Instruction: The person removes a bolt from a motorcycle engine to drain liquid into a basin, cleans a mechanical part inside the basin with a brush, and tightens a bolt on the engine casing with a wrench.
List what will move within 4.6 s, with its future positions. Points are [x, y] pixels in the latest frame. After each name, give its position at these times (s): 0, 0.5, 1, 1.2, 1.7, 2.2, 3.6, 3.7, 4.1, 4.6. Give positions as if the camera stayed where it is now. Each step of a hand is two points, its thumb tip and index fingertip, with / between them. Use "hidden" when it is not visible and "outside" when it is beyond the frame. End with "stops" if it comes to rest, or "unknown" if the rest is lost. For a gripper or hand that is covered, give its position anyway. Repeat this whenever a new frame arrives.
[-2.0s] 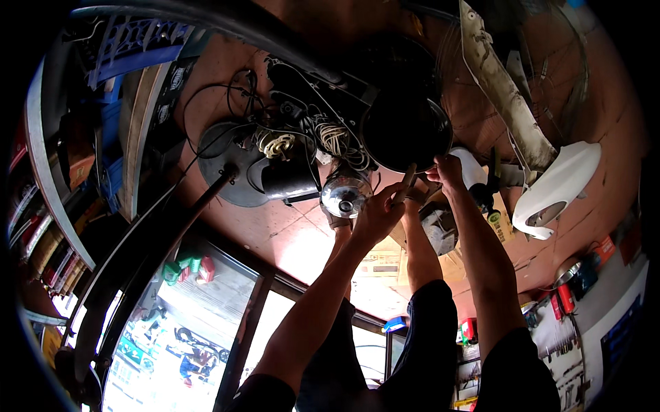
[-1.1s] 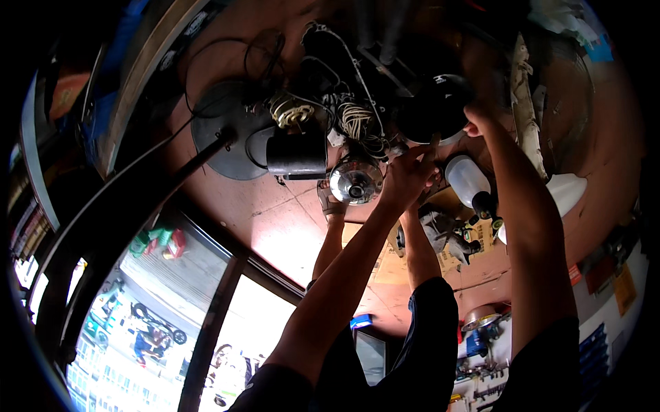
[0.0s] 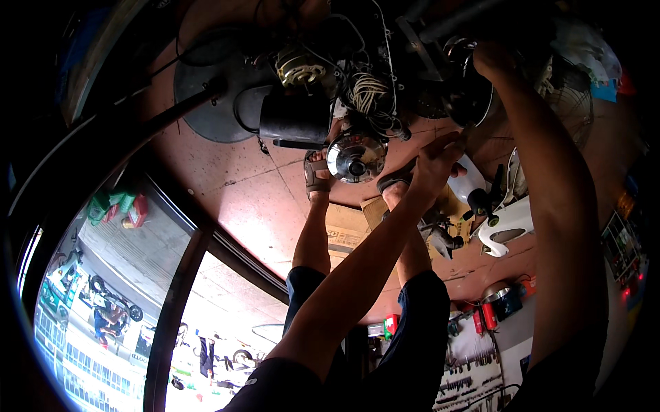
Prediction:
round metal basin: [465, 83] [462, 96] [449, 118] [467, 129] [496, 202] [249, 344] [92, 280] [87, 276] [87, 243] [89, 217]
wooden-handled brush: [464, 134] [454, 144] [422, 150] [427, 154] [450, 255] [263, 354] [93, 281] [89, 277] [87, 244] [89, 216]
left hand: [458, 147]/[459, 140] [447, 165]/[451, 141] [402, 192]/[416, 163] [402, 226]/[414, 191] [230, 306]/[229, 287] [248, 342]/[253, 333] [164, 340]/[167, 337] [140, 343]/[142, 340] [137, 343]/[140, 342] [101, 350]/[101, 352]
right hand: [480, 51]/[483, 52] [490, 102]/[490, 97] [454, 155]/[451, 153] [465, 172]/[464, 166] [463, 255]/[457, 240] [242, 338]/[241, 330] [92, 282]/[92, 281] [88, 277]/[89, 276] [86, 244]/[87, 242] [86, 216]/[88, 212]

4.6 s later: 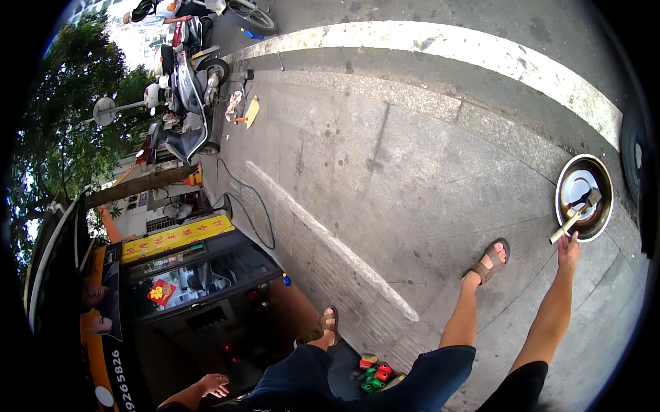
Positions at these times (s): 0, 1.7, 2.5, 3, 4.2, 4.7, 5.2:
round metal basin: [584, 198] hidden hidden hidden hidden hidden [586, 177]
large silver adjustable wrench: hidden hidden hidden [202, 292] hidden [242, 295] [250, 300]
left hand: [227, 378]/[229, 380] [304, 348]/[312, 346] [284, 330]/[286, 329] [231, 317]/[232, 316] unknown
right hand: [577, 231]/[572, 233] [226, 267]/[234, 266] [238, 301]/[243, 301] [246, 271]/[249, 272] [249, 314]/[253, 314] [265, 329]/[268, 329] [253, 323]/[255, 321]

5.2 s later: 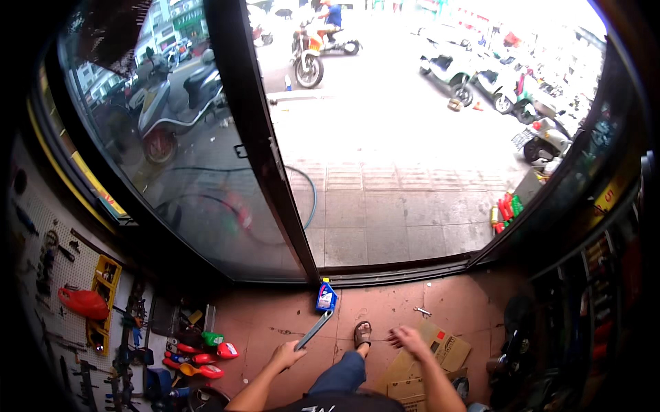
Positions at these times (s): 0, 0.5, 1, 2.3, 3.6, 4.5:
large silver adjustable wrench: [313, 331] [361, 188] [303, 156] [242, 78] [257, 59] [281, 46]
stained white rag: [245, 119] [245, 119] [245, 119] [245, 119] [265, 54] [278, 53]
left hand: [308, 354]/[304, 350] [357, 194]/[351, 196] [310, 169]/[306, 178] [269, 100]/[272, 100] [260, 53]/[262, 54] [279, 47]/[280, 49]
right hand: [398, 330]/[393, 333] [462, 118]/[457, 119] [349, 119]/[349, 123] [254, 108]/[255, 109] [261, 52]/[260, 53] [277, 49]/[279, 52]

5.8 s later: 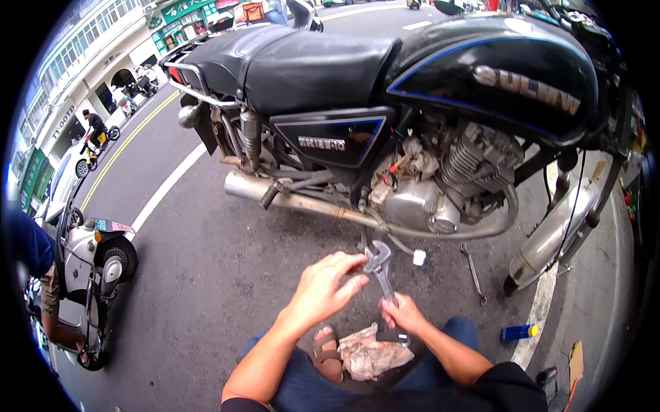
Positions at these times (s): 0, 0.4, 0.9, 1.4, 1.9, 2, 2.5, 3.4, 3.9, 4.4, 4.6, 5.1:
large silver adjustable wrench: [385, 282] [388, 264] [415, 223] [419, 213] [389, 227] [387, 228] [389, 224] [384, 218] [381, 223] [386, 229] [457, 239] [408, 336]
engine oil filler cap: [442, 202] [442, 202] [442, 202] [442, 202] [442, 202] [442, 202] [442, 202] [442, 179] [442, 180] [429, 172] hidden hidden
left hand: [365, 283]/[364, 263] [378, 292]/[374, 280] [394, 261]/[386, 264] [396, 252]/[389, 257] [386, 258]/[379, 269] [383, 258]/[376, 269] [380, 254]/[374, 264] [373, 245]/[368, 257] [373, 247]/[369, 259] [383, 250]/[385, 269] [455, 289]/[459, 299] [370, 258]/[361, 242]
right hand: [381, 303]/[382, 309] [418, 232]/[409, 234] [423, 199]/[408, 198] [434, 181]/[418, 189] [427, 192]/[413, 196] [422, 199]/[412, 200] [417, 197]/[409, 200] [420, 184]/[408, 189] [420, 185]/[408, 189] [414, 182]/[404, 192] [446, 197]/[441, 208] [426, 238]/[425, 226]

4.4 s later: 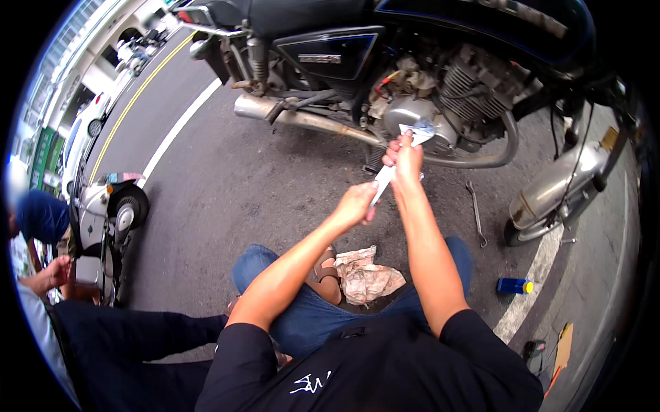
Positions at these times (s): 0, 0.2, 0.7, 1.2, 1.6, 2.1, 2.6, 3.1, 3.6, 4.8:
large silver adjustable wrench: [392, 168] [454, 187] [402, 267] stops
engine oil filler cap: [423, 125] hidden hidden hidden [459, 126] [459, 128] [437, 125] [437, 118] [436, 124] [433, 127]
left hand: [380, 184]/[381, 200] [439, 228]/[442, 238] [367, 188]/[362, 175] [354, 222]/[352, 199] [267, 192]/[270, 172] [205, 207]/[215, 198] [329, 243]/[329, 221] [357, 235]/[355, 211] [356, 241]/[356, 218] [339, 236]/[339, 213]
right hand: [413, 131]/[404, 138] [441, 147]/[437, 157] [423, 180]/[423, 170] [454, 123]/[446, 116] [449, 134]/[448, 125] [450, 130]/[442, 125] [437, 134]/[428, 122] [442, 137]/[435, 128] [435, 138]/[433, 125] [432, 136]/[434, 125]

